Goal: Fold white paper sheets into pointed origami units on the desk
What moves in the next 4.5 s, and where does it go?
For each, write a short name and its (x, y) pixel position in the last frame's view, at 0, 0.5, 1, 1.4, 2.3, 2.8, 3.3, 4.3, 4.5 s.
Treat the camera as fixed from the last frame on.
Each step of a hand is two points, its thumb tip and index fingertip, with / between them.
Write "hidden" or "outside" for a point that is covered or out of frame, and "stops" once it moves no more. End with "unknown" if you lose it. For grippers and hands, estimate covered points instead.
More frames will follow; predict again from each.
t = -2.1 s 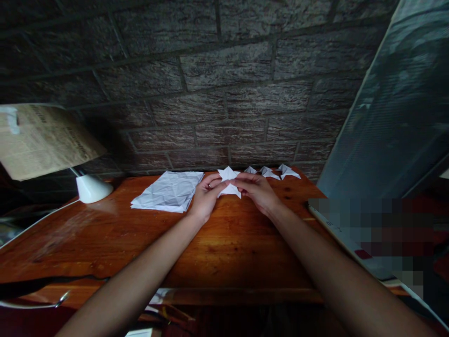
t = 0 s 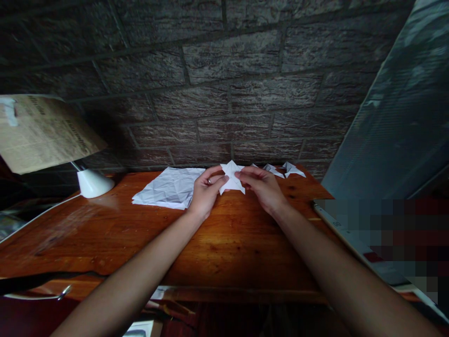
left hand: (230, 176)/(223, 168) (233, 180)/(227, 171) (234, 181)/(230, 174) (234, 181)/(230, 174) (233, 180)/(230, 174) (232, 179)/(230, 174) (233, 179)/(231, 176) (237, 183)/(234, 179) (232, 179)/(231, 176)

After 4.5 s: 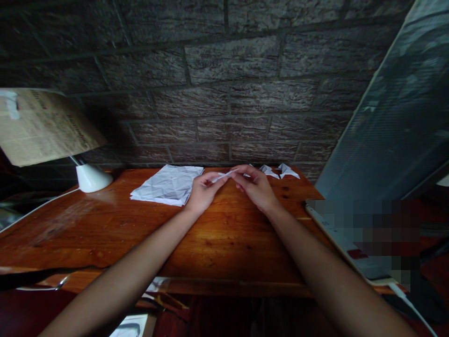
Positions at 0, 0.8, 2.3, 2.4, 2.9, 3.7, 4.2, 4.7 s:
left hand: (229, 178)/(227, 175) (227, 176)/(215, 158) (229, 180)/(225, 173) (229, 180)/(225, 173) (229, 177)/(228, 173) (229, 177)/(225, 172) (231, 177)/(225, 173) (233, 183)/(229, 178)

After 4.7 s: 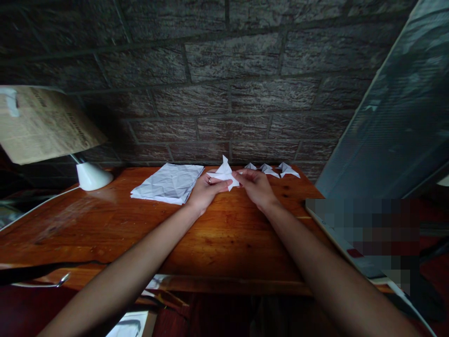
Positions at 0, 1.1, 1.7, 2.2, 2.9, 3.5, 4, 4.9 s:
white origami star: (224, 173) (230, 172) (227, 184) (226, 185) (226, 178) stops
left hand: (233, 182)/(229, 177) (227, 181)/(225, 180) (216, 186)/(225, 180) (221, 190)/(224, 189) (218, 189)/(224, 182) (228, 195)/(233, 190) (221, 188)/(223, 184) (218, 192)/(215, 197)
right hand: (231, 172)/(232, 175) (250, 155)/(241, 163) (231, 186)/(229, 184) (235, 190)/(232, 190) (229, 184)/(227, 183) (234, 187)/(234, 189) (234, 189)/(232, 180) (233, 188)/(233, 175)

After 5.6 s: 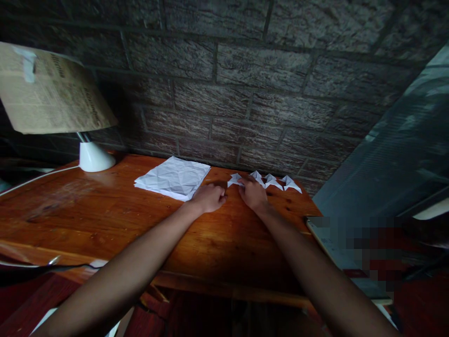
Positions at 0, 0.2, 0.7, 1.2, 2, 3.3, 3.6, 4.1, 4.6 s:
creased white paper sheet: (173, 176) (173, 176) (173, 176) (173, 176) (178, 174) hidden (197, 142) (249, 178) (255, 179)
left hand: (226, 196)/(221, 200) (226, 196)/(222, 200) (226, 197)/(222, 200) (226, 193)/(221, 196) (191, 178)/(192, 177) unknown
right hand: (241, 186)/(237, 181) (241, 182)/(237, 181) (244, 180)/(241, 178) (245, 179)/(243, 178) (240, 192)/(237, 193) (237, 194)/(235, 199) (235, 184)/(234, 188) (258, 174)/(257, 171) (265, 172)/(263, 167)

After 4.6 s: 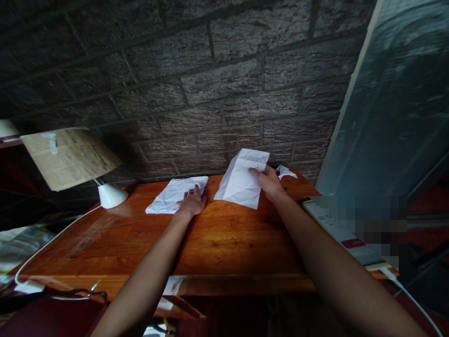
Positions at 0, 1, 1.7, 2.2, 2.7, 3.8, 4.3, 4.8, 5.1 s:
creased white paper sheet: (243, 178) (233, 182) (224, 184) (227, 198) (227, 201) (241, 207) (233, 197) (231, 197) (232, 206)
stack of creased white paper: (175, 195) (175, 195) (175, 195) (175, 195) (175, 195) (162, 198) stops
left hand: (206, 195)/(198, 184) (216, 185)/(215, 180) (200, 174)/(204, 180) (206, 175)/(207, 177) (199, 174)/(201, 183) (193, 191)/(192, 182) (207, 176)/(212, 182) (204, 174)/(209, 185) (209, 175)/(207, 177)
right hand: (248, 169)/(248, 165) (244, 174)/(245, 170) (239, 183)/(239, 179) (238, 177)/(240, 182) (245, 166)/(245, 177) (248, 172)/(250, 182) unknown

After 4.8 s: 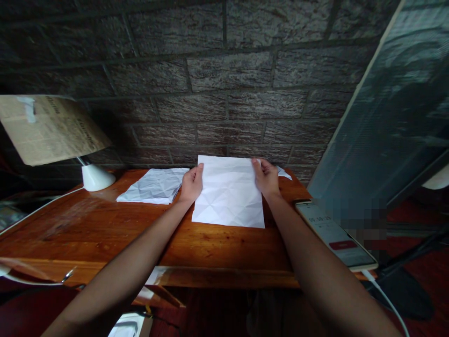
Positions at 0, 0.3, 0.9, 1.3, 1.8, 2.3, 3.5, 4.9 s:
creased white paper sheet: (228, 191) (228, 201) (227, 218) (224, 217) (215, 178) (223, 175) (230, 172) (230, 172)
left hand: (203, 165)/(206, 177) (207, 166)/(205, 169) (222, 186)/(221, 182) (228, 192)/(227, 183) (199, 164)/(196, 165) (208, 170)/(206, 173) (205, 169)/(204, 170) (206, 173)/(201, 172)
right hand: (254, 158)/(249, 162) (246, 163)/(242, 167) (234, 175)/(233, 181) (231, 174)/(230, 177) (236, 174)/(237, 172) (237, 171)/(236, 175) (249, 163)/(247, 174) (249, 164)/(248, 174)

